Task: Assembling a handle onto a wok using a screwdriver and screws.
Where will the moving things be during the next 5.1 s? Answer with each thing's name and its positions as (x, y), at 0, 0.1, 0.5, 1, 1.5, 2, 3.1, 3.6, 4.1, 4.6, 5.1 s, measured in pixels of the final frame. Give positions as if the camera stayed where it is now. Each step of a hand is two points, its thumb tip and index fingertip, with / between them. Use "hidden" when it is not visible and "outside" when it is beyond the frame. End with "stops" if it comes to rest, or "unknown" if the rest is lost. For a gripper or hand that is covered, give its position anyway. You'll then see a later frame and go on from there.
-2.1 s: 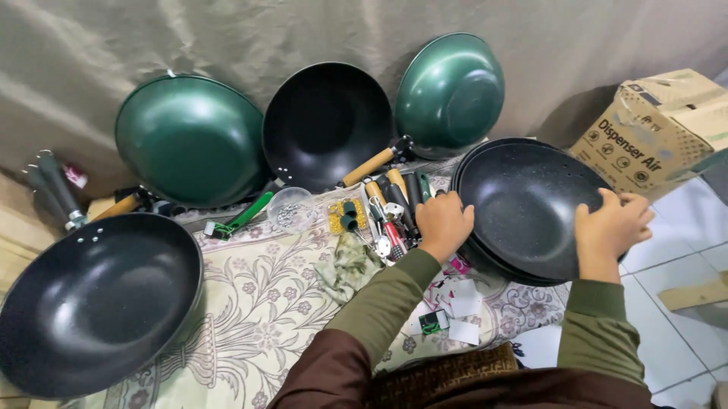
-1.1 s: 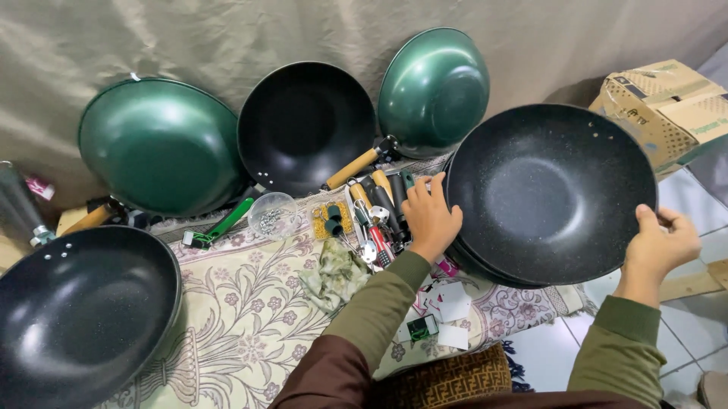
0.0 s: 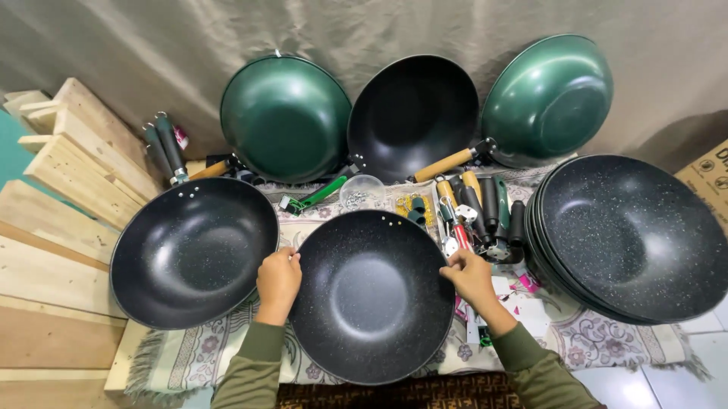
speckled wok with green exterior, no handle: (371, 295) (368, 299) (363, 286) (357, 279) (361, 280) (356, 287) (348, 288) stops
black handle grip: (490, 201) (490, 201) (490, 201) (490, 201) (490, 201) (490, 201) (484, 186) (435, 219) (486, 194) (493, 198) (493, 198)
left hand: (295, 257)/(294, 257) (295, 259)/(293, 259) (302, 231)/(306, 233) (329, 206)/(331, 206) (337, 206)/(339, 202) (352, 211)/(354, 206) (481, 210)/(471, 202) (449, 231)/(438, 204) (461, 227)/(459, 209) (459, 233)/(441, 203) (444, 247)/(444, 222)
right hand: (442, 272)/(448, 267) (439, 272)/(446, 270) (425, 233)/(429, 216) (427, 240)/(423, 233) (423, 233)/(418, 219) (429, 262)/(426, 252) (480, 207)/(489, 193) (424, 237)/(427, 224) (477, 221)/(491, 207) (472, 227)/(456, 204) (452, 244)/(454, 221)

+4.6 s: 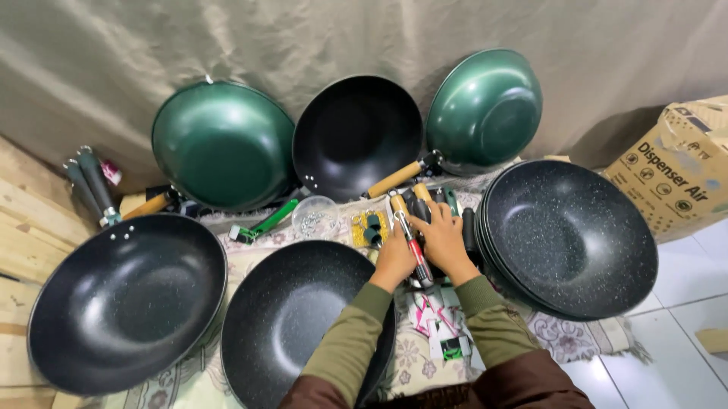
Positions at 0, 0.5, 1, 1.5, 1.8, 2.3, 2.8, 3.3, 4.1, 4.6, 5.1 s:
green metal handle bracket: hidden hidden (398, 228) (389, 257) (391, 258) (386, 267) (379, 251) (373, 261) (380, 261) (377, 228) (339, 246)
left hand: (417, 249)/(397, 221) (405, 265)/(402, 239) (402, 234)/(398, 220) (373, 253)/(368, 245) (375, 264)/(379, 261) (367, 264)/(378, 274) (382, 270)/(367, 274) (405, 325)/(382, 292) (393, 354)/(391, 331) (349, 327)/(346, 324) (280, 283)/(280, 296)
right hand: (429, 242)/(411, 221) (412, 261)/(411, 238) (409, 258)/(413, 235) (401, 261)/(403, 245) (395, 263)/(393, 243) (384, 264)/(387, 269) (381, 248)/(381, 249) (374, 262)/(372, 262) (382, 259)/(380, 268) (386, 225)/(377, 227) (337, 236)/(332, 252)

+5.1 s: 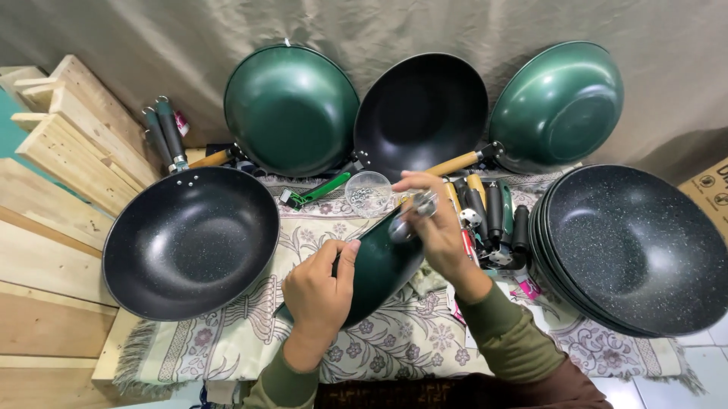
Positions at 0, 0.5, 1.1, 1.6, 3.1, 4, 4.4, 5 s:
speckled wok with green exterior, no handle: (370, 270) (354, 277) (348, 280) (343, 288) (355, 292) stops
green metal handle bracket: (411, 218) (378, 229) (366, 230) (358, 244) (358, 255) stops
left hand: (350, 244)/(347, 257) (344, 233)/(339, 256) (337, 236)/(333, 262) (331, 248)/(326, 279) (348, 275)/(324, 289) (349, 281)/(325, 292) stops
right hand: (411, 208)/(401, 223) (380, 219)/(366, 224) (361, 221)/(354, 217) (349, 237)/(355, 238) (373, 273)/(364, 242) stops

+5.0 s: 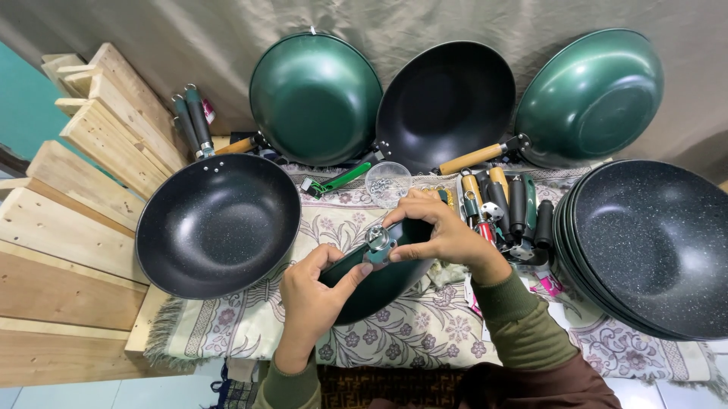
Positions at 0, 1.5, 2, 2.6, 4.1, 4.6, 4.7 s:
green metal handle bracket: (379, 245) (377, 247) (377, 248) (369, 260) (370, 258) (369, 264) (366, 265)
left hand: (367, 269)/(346, 275) (360, 263)/(344, 273) (359, 264)/(350, 270) (363, 272)/(361, 268) (360, 269)/(366, 277) (365, 275)/(358, 273) (365, 280)/(353, 276)
right hand: (393, 263)/(385, 233) (391, 265)/(385, 235) (391, 264)/(385, 236) (383, 278)/(376, 248) (385, 277)/(379, 247) (383, 280)/(375, 251) (381, 282)/(374, 251)

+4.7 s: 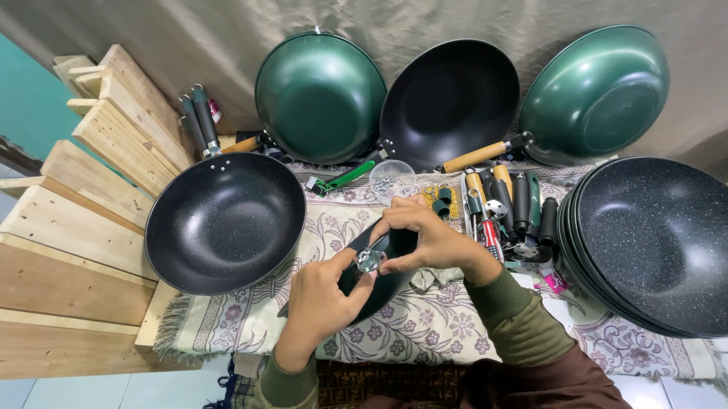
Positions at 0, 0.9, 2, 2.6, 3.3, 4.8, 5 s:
speckled wok with green exterior, no handle: (369, 279) (365, 279) (332, 248) (337, 249) (352, 252) (356, 263) (357, 262)
green metal handle bracket: (369, 261) (356, 263) (303, 235) (309, 233) (333, 238) (341, 250) (342, 252)
clear plastic cup of screws: (392, 181) (392, 181) (388, 173) (418, 231) (449, 241) (439, 257) (439, 257)
left hand: (367, 276)/(356, 272) (357, 280)/(353, 272) (312, 251)/(315, 244) (320, 249)/(320, 235) (340, 253)/(342, 243) (346, 266)/(346, 262) (347, 266)/(348, 265)
right hand: (384, 278)/(376, 248) (371, 266)/(365, 247) (397, 197)/(393, 192) (427, 252)/(422, 248) (454, 241)/(454, 238) (439, 246)/(438, 244) (439, 243)/(441, 243)

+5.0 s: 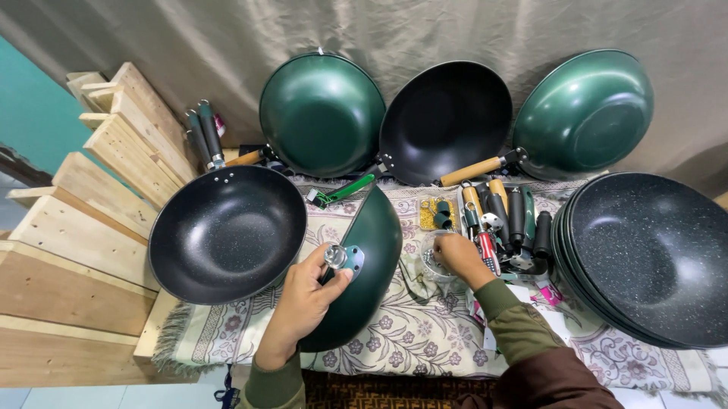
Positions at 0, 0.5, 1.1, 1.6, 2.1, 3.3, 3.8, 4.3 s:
speckled wok with green exterior, no handle: (358, 269) (371, 275) (377, 290) (377, 292) (377, 293) (368, 302) stops
green metal handle bracket: (344, 259) (363, 270) (371, 278) (371, 280) (369, 282) (366, 278) stops
left hand: (349, 273)/(350, 272) (366, 283)/(368, 273) (368, 295)/(364, 290) (367, 297)/(358, 294) (367, 298)/(355, 297) (368, 292)/(356, 292) (356, 310)/(354, 287) (357, 298)/(357, 287)
right hand: (438, 253)/(440, 254) (412, 199)/(410, 193) (372, 258)/(365, 271) (372, 264)/(372, 268) (370, 268)/(362, 281) (387, 273)/(332, 262) (396, 269)/(331, 252) (393, 270)/(331, 250)

